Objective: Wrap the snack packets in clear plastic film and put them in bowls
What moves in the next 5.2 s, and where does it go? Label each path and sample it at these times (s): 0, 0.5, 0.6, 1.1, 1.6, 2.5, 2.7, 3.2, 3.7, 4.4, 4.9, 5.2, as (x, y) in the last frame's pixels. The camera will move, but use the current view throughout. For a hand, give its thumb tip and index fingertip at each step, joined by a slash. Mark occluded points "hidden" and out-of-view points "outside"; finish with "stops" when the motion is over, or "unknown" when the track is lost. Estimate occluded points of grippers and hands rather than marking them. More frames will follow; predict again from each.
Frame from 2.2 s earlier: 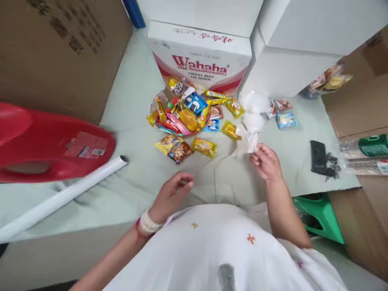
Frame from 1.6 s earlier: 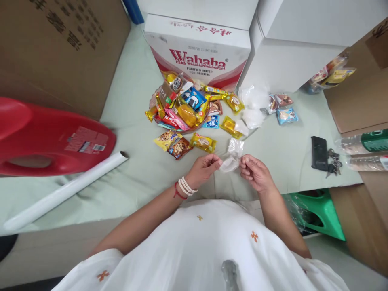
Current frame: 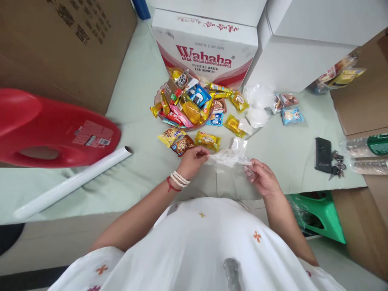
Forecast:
clear plastic film sheet: (229, 158) (224, 166) (222, 167) (227, 165) (232, 164) (227, 175) (227, 173) (227, 172) (227, 166) (221, 171) (228, 184) (230, 177)
left hand: (212, 157)/(209, 156) (204, 142)/(207, 140) (202, 139)/(207, 131) (212, 163)/(216, 154) (226, 185)/(227, 181) (232, 200)/(230, 184) (224, 185)/(225, 187) (228, 191)/(228, 183) (221, 181)/(219, 182) (196, 174)/(197, 169) (222, 185)/(216, 188) (231, 181)/(232, 174)
right hand: (249, 167)/(252, 167) (245, 179)/(245, 183) (238, 175)/(239, 179) (233, 172)/(236, 179) (238, 167)/(240, 171) (233, 175)/(237, 178) (234, 175)/(238, 178) (233, 176)/(237, 179) (231, 185)/(234, 184) (232, 164)/(234, 163) (232, 170)/(232, 173) (227, 174)/(229, 177)

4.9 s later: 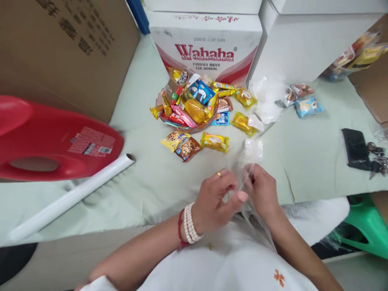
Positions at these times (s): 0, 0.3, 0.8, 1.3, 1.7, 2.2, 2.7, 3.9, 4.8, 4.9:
clear plastic film sheet: (244, 190) (244, 180) (235, 180) (232, 162) (221, 173) (224, 181) (230, 179) (228, 190) (219, 189) (219, 190)
brown snack packet: (224, 105) (224, 105) (224, 105) (224, 105) (224, 105) (224, 105) (224, 105) (219, 170) (220, 176) (220, 176)
left hand: (238, 191)/(229, 196) (247, 185)/(246, 178) (217, 175)/(225, 176) (193, 162)/(195, 164) (200, 184)/(189, 187) (190, 158)/(192, 170) (198, 181)/(208, 181) (202, 188)/(204, 168) (189, 219)/(200, 208) (189, 216)/(198, 209)
right hand: (246, 172)/(246, 177) (241, 177)/(243, 181) (246, 169)/(247, 173) (261, 168)/(261, 171) (245, 171)/(246, 173) (257, 174)/(257, 177) (259, 168)/(259, 171) (229, 158)/(227, 158) (249, 216)/(239, 202) (253, 209)/(244, 205)

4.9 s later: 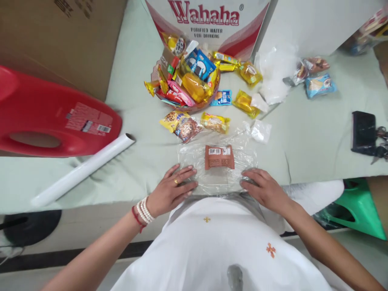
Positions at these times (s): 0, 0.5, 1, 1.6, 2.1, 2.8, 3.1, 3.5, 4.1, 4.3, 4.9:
clear plastic film sheet: (218, 170) (216, 149) (218, 147) (206, 149) (210, 149) (210, 152) (212, 152) (224, 154) (227, 154) (231, 145) (300, 94)
brown snack packet: (219, 157) (219, 157) (220, 154) (218, 155) (222, 154) (220, 155) (221, 154) (224, 154) (228, 154) (232, 145) (300, 94)
left hand: (189, 191)/(198, 185) (180, 141)/(178, 134) (216, 164)/(228, 157) (202, 164)/(217, 157) (205, 165)/(215, 159) (196, 169)/(204, 169) (200, 156)/(193, 140) (226, 167)/(230, 166) (227, 157)/(221, 147) (235, 163)/(240, 146) (189, 154)/(191, 147)
right hand: (250, 188)/(242, 185) (248, 145)/(245, 140) (228, 128)/(228, 110) (230, 166)/(221, 148) (232, 171)/(216, 169) (233, 168)/(220, 162) (231, 174)/(216, 165) (227, 176)/(222, 173) (234, 158)/(230, 158) (231, 159)/(228, 151) (312, 84)/(307, 90)

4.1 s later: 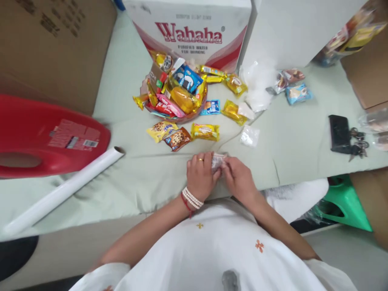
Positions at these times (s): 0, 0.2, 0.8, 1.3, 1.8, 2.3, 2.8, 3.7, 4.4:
clear plastic film sheet: (219, 161) (221, 153) (282, 102) stops
brown snack packet: (219, 161) (221, 153) (282, 102) stops
pink translucent bowl: (174, 99) (174, 99) (174, 99) (175, 96) (203, 69) hidden hidden (330, 150) (319, 115)
heap of assorted snack packets: (174, 88) (174, 88) (174, 88) (175, 87) (200, 80) (188, 95) stops
left hand: (219, 164)/(212, 154) (226, 170)/(229, 153) (180, 164)/(182, 157) (190, 120)/(190, 122) (159, 61)/(155, 75) unknown
right hand: (225, 165)/(221, 165) (221, 166)/(218, 158) (291, 93)/(288, 98) (283, 144)/(281, 146) (284, 147)/(280, 148) (267, 144)/(261, 144) (233, 110)/(234, 105) (331, 210)/(333, 189) (282, 122)/(278, 118)

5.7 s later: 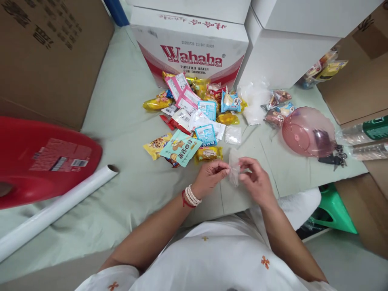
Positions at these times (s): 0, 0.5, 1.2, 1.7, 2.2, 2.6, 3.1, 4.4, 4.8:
clear plastic film sheet: (234, 167) (239, 168) (243, 167) (238, 173) (243, 173) (238, 171) (233, 179) (246, 182) (246, 182)
left hand: (234, 171)/(230, 171) (220, 158)/(217, 158) (219, 158)/(216, 161) (213, 169)/(217, 160) (223, 167)/(221, 172) (229, 166)/(230, 187) (219, 167)/(228, 191) (217, 184)/(228, 176) (223, 197)/(230, 185)
right hand: (241, 171)/(240, 166) (259, 182)/(261, 184) (270, 160)/(270, 164) (260, 193)/(260, 177) (270, 180)/(268, 179) (251, 181)/(251, 167) (239, 171)/(238, 167) (272, 167)/(271, 169) (251, 147)/(248, 147)

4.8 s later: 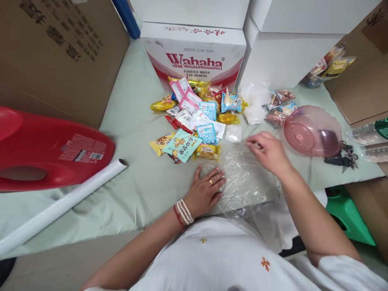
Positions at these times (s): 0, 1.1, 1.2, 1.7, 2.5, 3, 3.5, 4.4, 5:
clear plastic film sheet: (246, 179) (234, 187) (230, 182) (229, 183) (236, 168) (236, 161) (231, 167) (240, 173) (224, 168)
yellow snack packet: (208, 151) (227, 182) (227, 176) (231, 175) (232, 173) (232, 173) (232, 173) (237, 172) (224, 169)
left hand: (221, 193)/(228, 182) (211, 180)/(220, 167) (210, 178)/(215, 165) (202, 182)/(216, 172) (213, 162)/(211, 168) (207, 163)/(205, 147) (213, 162)/(211, 156) (232, 174)/(237, 170) (227, 177)/(233, 173)
right hand: (248, 144)/(246, 144) (233, 184)/(225, 175) (232, 180)/(226, 170) (240, 181)/(234, 171) (258, 172)/(258, 181) (251, 156)/(250, 144) (236, 158)/(229, 157) (252, 172)/(253, 163) (229, 166)/(224, 165)

